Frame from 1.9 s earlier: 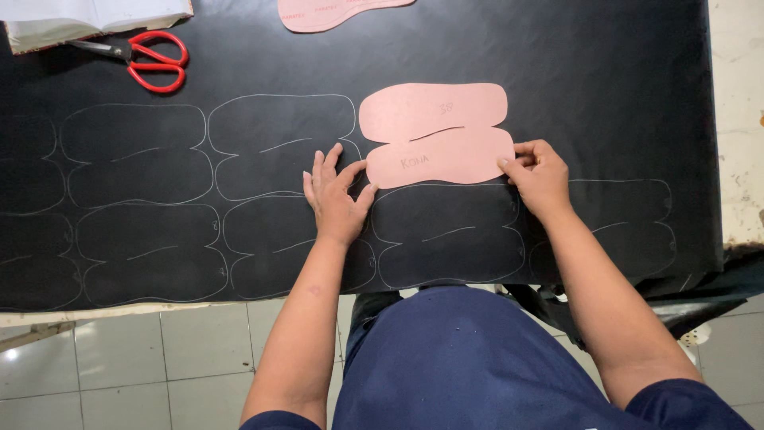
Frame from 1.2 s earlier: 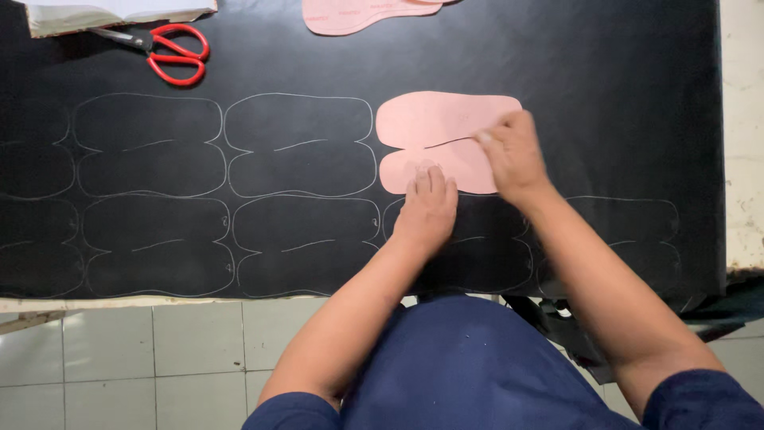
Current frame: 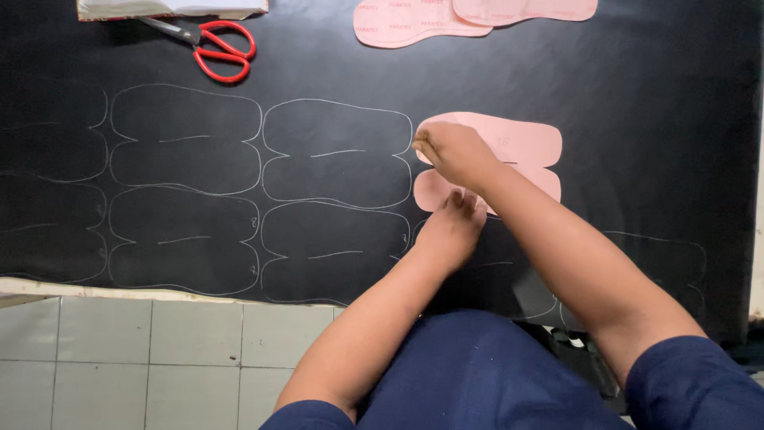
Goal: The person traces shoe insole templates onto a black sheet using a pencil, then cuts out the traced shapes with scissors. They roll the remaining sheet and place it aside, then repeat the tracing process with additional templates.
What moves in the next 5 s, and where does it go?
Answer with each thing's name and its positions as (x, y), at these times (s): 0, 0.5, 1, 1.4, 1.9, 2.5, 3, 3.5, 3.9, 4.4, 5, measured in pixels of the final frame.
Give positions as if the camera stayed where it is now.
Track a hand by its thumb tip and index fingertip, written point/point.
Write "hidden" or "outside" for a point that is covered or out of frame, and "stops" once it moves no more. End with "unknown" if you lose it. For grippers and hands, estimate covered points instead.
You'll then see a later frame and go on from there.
pink double insole template: (489, 164) (487, 166) (487, 167) (489, 167) (491, 168) (493, 169) (494, 166) (492, 168) (492, 169) (489, 167) (625, 184)
thin gold pencil: (418, 145) (492, 106) (568, 150) (576, 181) (526, 217) (444, 224) (494, 179) (496, 174) (546, 168) (574, 194) (727, 222)
left hand: (472, 224)/(479, 201) (470, 226)/(480, 199) (468, 226)/(481, 200) (471, 222)/(481, 206) (489, 183)/(474, 190) (480, 173)/(479, 189) (455, 218)/(478, 198) (456, 220)/(478, 194) (454, 222)/(476, 195) (452, 217)/(471, 192) (556, 226)/(556, 194)
right hand: (417, 142)/(420, 142) (490, 106)/(491, 107) (564, 149)/(565, 148) (571, 179)/(565, 179) (521, 217)/(523, 214) (440, 223)/(436, 212) (498, 175)/(493, 175) (494, 171)/(487, 171) (545, 164)/(542, 166) (549, 200)/(555, 202) (699, 218)/(707, 210)

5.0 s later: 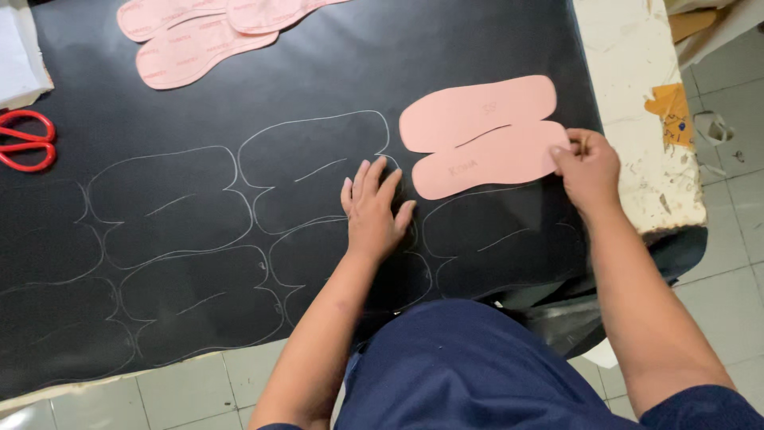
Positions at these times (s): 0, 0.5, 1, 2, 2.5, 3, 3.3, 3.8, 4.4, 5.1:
thin gold pencil: (580, 146) (571, 148) (566, 150) (409, 179) (411, 140) (462, 81) (548, 78) (547, 123) (514, 181) (495, 168)
left hand: (409, 204)/(396, 174) (417, 204)/(406, 177) (416, 203)/(406, 176) (465, 210)/(465, 191) (463, 211)/(464, 186) (462, 205)/(464, 173) (461, 204)/(466, 175) (461, 203)/(466, 179) (465, 166)/(459, 167) (449, 182)/(459, 169)
right hand: (554, 149)/(562, 138) (541, 153)/(551, 142) (539, 154)/(553, 146) (404, 175)/(408, 172) (408, 142)/(410, 141) (460, 82)/(463, 81) (545, 78)/(543, 77) (558, 119)/(552, 121) (508, 184)/(509, 180) (484, 167)/(482, 169)

